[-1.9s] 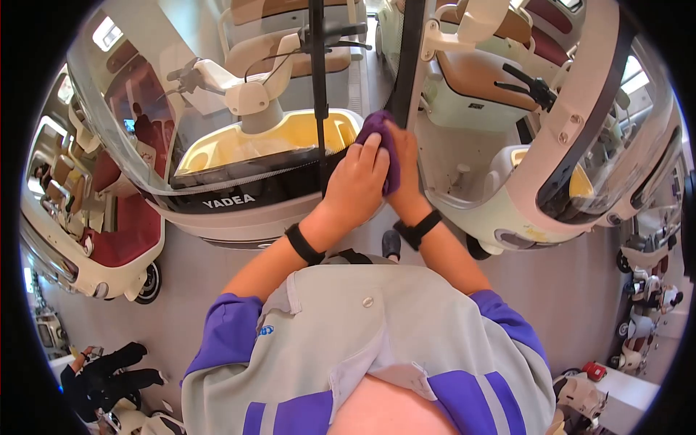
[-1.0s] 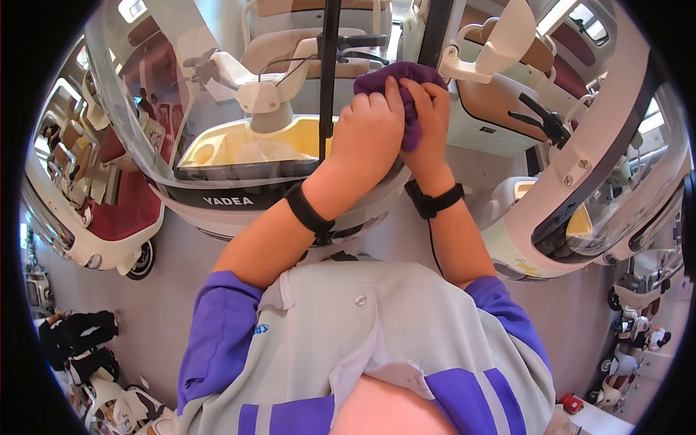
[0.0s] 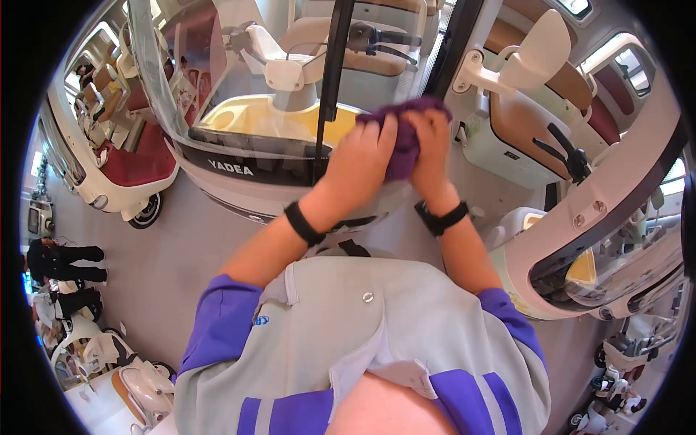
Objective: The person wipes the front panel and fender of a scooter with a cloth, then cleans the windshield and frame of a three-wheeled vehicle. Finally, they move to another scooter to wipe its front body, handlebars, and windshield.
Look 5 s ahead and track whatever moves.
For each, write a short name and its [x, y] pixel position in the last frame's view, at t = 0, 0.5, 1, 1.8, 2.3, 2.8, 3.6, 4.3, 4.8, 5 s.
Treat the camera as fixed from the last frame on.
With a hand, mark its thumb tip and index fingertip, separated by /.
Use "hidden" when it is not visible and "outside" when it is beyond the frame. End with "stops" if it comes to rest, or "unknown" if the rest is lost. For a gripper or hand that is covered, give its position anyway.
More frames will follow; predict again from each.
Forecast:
purple cleaning cloth: [403, 133] [412, 163] [200, 137] [190, 157] [171, 145] [168, 149] [164, 120] [188, 88] [220, 120] [203, 74]
left hand: [380, 154]/[391, 111] [390, 183]/[403, 149] [234, 181]/[207, 158] [207, 182]/[186, 164] [196, 160]/[167, 149] [190, 153]/[167, 147] [182, 121]/[154, 107] [213, 97]/[183, 70] [247, 139]/[220, 108] [227, 87]/[203, 50]
right hand: [401, 137]/[407, 115] [416, 171]/[416, 148] [204, 127]/[187, 119] [210, 165]/[194, 151] [178, 152]/[170, 143] [168, 155]/[162, 147] [168, 123]/[155, 112] [210, 112]/[194, 85] [249, 154]/[232, 123] [230, 102]/[213, 66]

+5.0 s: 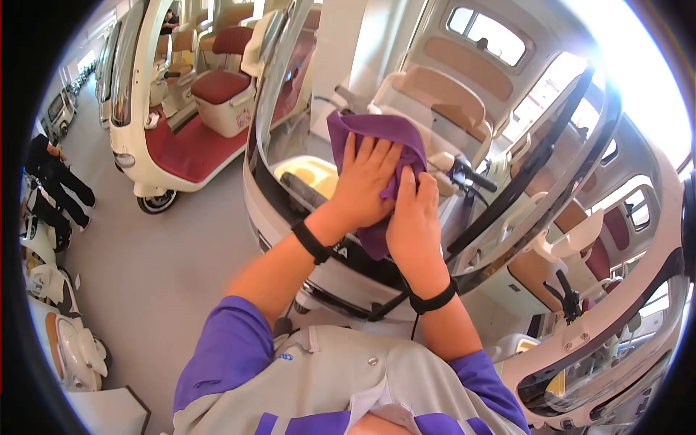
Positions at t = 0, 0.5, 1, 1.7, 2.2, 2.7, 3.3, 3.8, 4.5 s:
purple cleaning cloth: [386, 161] [364, 85] [372, 82] outside outside [261, 94] [246, 157] [247, 190] [275, 223]
left hand: [397, 186]/[396, 139] [363, 112]/[379, 65] [360, 103]/[383, 70] [369, 1]/outside outside [272, 114]/[257, 95] [259, 178]/[247, 158] [258, 208]/[250, 185] [281, 245]/[272, 217]
right hand: [401, 206]/[408, 168] [380, 115]/[385, 75] [382, 107]/[388, 81] [396, 6]/outside outside [262, 93]/[260, 82] [242, 169]/[240, 155] [249, 206]/[245, 189] [281, 249]/[276, 229]

